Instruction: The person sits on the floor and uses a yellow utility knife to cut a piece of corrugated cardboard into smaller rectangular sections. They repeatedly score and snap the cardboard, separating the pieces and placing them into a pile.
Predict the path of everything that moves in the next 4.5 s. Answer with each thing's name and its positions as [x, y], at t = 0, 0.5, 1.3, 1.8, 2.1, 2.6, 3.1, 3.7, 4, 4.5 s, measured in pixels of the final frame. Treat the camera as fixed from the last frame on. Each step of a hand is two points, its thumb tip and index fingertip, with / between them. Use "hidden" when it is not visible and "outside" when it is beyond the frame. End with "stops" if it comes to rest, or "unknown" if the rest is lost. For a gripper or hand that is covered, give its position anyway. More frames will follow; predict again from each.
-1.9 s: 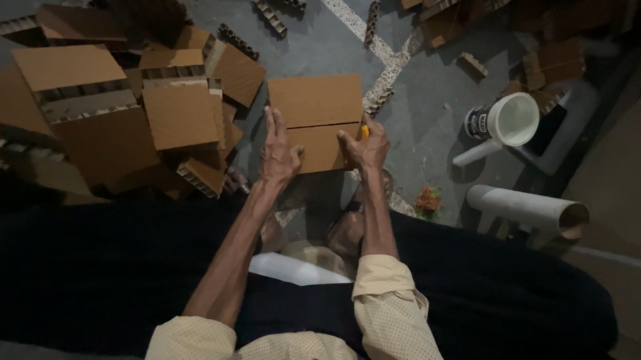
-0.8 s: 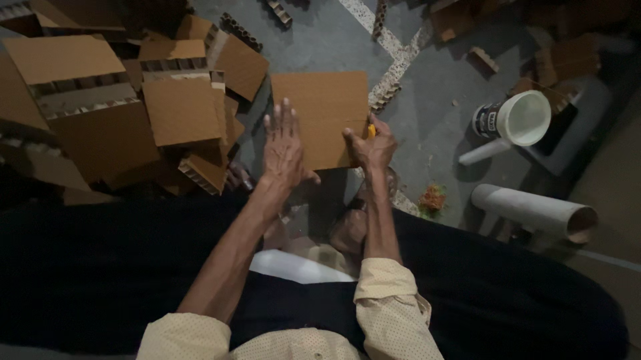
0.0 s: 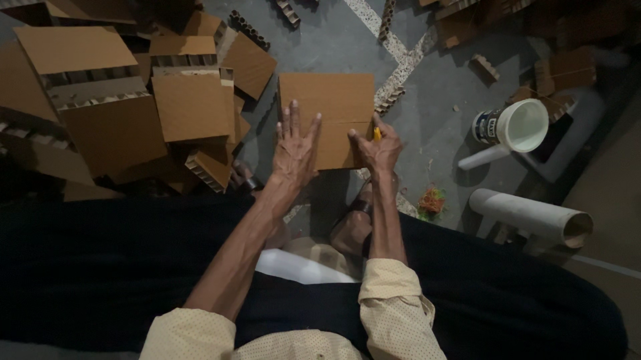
yellow utility knife: [378, 134] [363, 154] [335, 96] [331, 94] [331, 92] [334, 138] [332, 180] [330, 188] [336, 209] [343, 119]
left hand: [318, 176]/[317, 113] [315, 176]/[315, 114] [308, 154]/[317, 115] [306, 147]/[315, 117] [309, 153]/[316, 115] [305, 152]/[315, 113] [317, 171]/[313, 115] [312, 169]/[322, 121] [317, 177]/[326, 125] [328, 174]/[328, 121]
right hand: [349, 133]/[376, 114] [361, 143]/[360, 125] [338, 99]/[338, 89] [331, 97]/[332, 93] [332, 96]/[335, 86] [336, 145]/[334, 138] [330, 192]/[332, 173] [328, 196]/[333, 177] [339, 210]/[343, 193] [342, 125]/[351, 103]

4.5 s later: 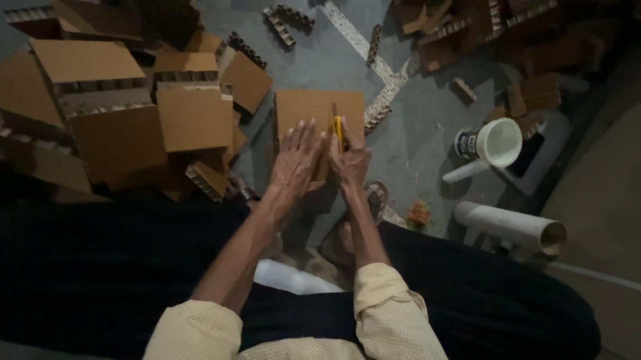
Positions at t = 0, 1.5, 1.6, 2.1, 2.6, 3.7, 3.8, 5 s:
yellow utility knife: [338, 131] [334, 106] [333, 108] [335, 134] [336, 165] [338, 193] [340, 194] [341, 122]
left hand: [322, 184]/[322, 133] [317, 183]/[323, 137] [316, 184]/[324, 135] [318, 170]/[325, 130] [314, 170]/[323, 134] [327, 192]/[321, 132] [321, 189]/[322, 134] [321, 183]/[324, 133]
right hand: [337, 136]/[345, 116] [338, 108]/[332, 105] [338, 111]/[333, 106] [338, 145]/[338, 128] [340, 177]/[339, 156] [341, 204]/[341, 185] [343, 204]/[342, 185] [341, 128]/[349, 109]

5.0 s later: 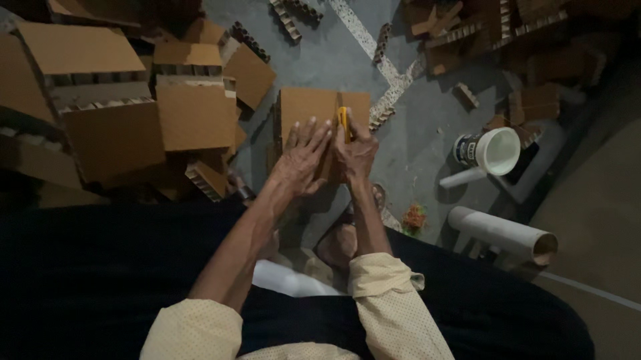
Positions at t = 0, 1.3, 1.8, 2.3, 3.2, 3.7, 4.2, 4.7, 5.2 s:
yellow utility knife: [344, 121] [333, 200] [373, 158] [408, 184] [376, 174] [378, 171] [409, 120] [383, 123] [409, 151]
brown honeycomb cardboard piece: [327, 160] [330, 160] [334, 157] [352, 182] [353, 198] [264, 112] [198, 91] [254, 107] [254, 107]
brown honeycomb cardboard piece: [324, 112] [327, 112] [340, 110] [340, 110] [340, 110] [340, 110] [340, 110] [335, 109] [333, 152]
left hand: [319, 182]/[326, 131] [322, 179]/[324, 128] [321, 155]/[274, 120] [346, 162]/[327, 148] [346, 165]/[342, 157] [239, 100]/[234, 75] [187, 84]/[128, 49] [312, 126]/[286, 94] [351, 140]/[339, 121]
right hand: [344, 127]/[352, 108] [329, 208]/[334, 197] [361, 157]/[375, 160] [387, 171]/[388, 169] [365, 154]/[368, 154] [360, 178]/[370, 188] [388, 108]/[394, 97] [361, 119]/[372, 119] [394, 132]/[391, 133]

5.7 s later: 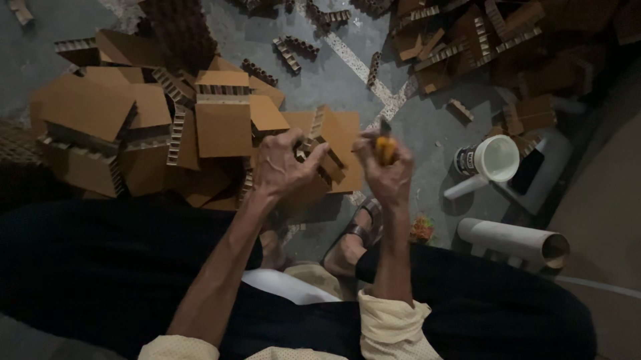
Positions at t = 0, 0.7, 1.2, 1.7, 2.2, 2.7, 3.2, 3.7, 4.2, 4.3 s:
yellow utility knife: [386, 148] [391, 152] [410, 150] [352, 160] [372, 154] [368, 160] [382, 155] [377, 163] stops
brown honeycomb cardboard piece: [312, 163] [319, 178] [209, 69] [230, 118] stops
stack of cardboard rectangles: [346, 176] [346, 176] [346, 176] [319, 169] [320, 171] [321, 178] [325, 182] stops
stack of cardboard rectangles: [325, 125] [325, 125] [325, 125] [325, 125] [325, 125] [325, 125] [303, 95] [310, 101] [323, 93] [325, 93]
narrow honeycomb cardboard strip: hidden hidden [337, 140] [332, 97] stops
left hand: [325, 145]/[310, 142] [327, 180]/[330, 164] [213, 114]/[207, 87] [301, 161]/[290, 142] [301, 169]/[277, 163] [302, 165]/[287, 162] [306, 166]/[295, 158] [310, 163]/[296, 147] [310, 164]/[289, 143] [309, 163]/[289, 143]
right hand: [357, 142]/[360, 136] [390, 125]/[382, 136] [438, 132]/[417, 118] [339, 163]/[348, 158] [353, 154]/[363, 156] [359, 157]/[353, 165] [375, 148]/[370, 145] [369, 159]/[364, 168] [369, 154]/[367, 160] [370, 155]/[367, 162]

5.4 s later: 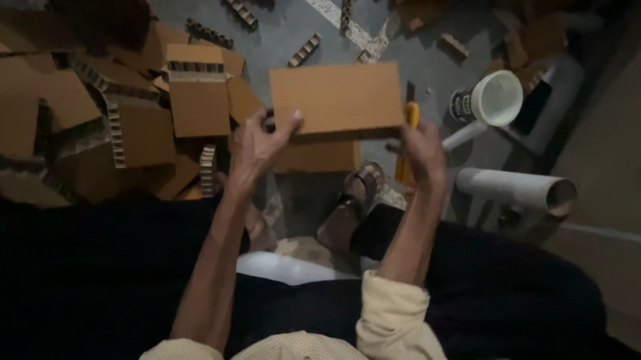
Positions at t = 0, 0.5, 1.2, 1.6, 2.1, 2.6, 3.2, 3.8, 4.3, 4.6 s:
yellow utility knife: [409, 135] [388, 162] [351, 162] [350, 156] [353, 157] [381, 140] hidden hidden hidden hidden
stack of cardboard rectangles: [337, 98] [322, 139] [322, 118] [319, 110] [325, 113] [324, 110] [326, 109] [317, 109] stops
left hand: [301, 114]/[284, 111] [290, 140]/[266, 135] [274, 108]/[286, 120] [264, 102]/[280, 116] [268, 102]/[288, 117] [253, 97]/[275, 114] [286, 136]/[281, 110] [266, 142]/[269, 126] [265, 129]/[263, 125] [266, 137]/[264, 132]
right hand: [400, 119]/[392, 122] [379, 144]/[375, 152] [354, 130]/[353, 136] [351, 121]/[351, 127] [352, 116]/[351, 124] [379, 115]/[373, 119] [363, 134]/[360, 132] [347, 148]/[349, 145] stops

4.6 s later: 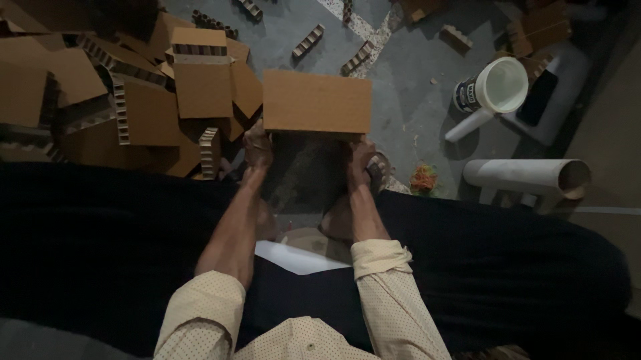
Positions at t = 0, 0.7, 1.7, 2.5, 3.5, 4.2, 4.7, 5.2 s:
yellow utility knife: hidden [371, 133] [365, 129] [385, 124] [384, 93] [341, 86] [338, 98] [334, 140]
stack of cardboard rectangles: [317, 102] [320, 92] [319, 88] [320, 90] [331, 98] [326, 94] stops
left hand: [268, 127]/[267, 121] [275, 116]/[264, 93] [274, 125]/[269, 105] [295, 122]/[266, 82] [322, 143]/[316, 53] [310, 124]/[313, 67] [308, 118]/[314, 65] [313, 126]/[313, 61]
right hand: [346, 139]/[355, 136] [351, 134]/[355, 129] [359, 126]/[361, 117] [362, 129]/[375, 111] [383, 93]/[380, 83] [341, 90]/[341, 74] [340, 102]/[338, 91] [330, 152]/[333, 131]

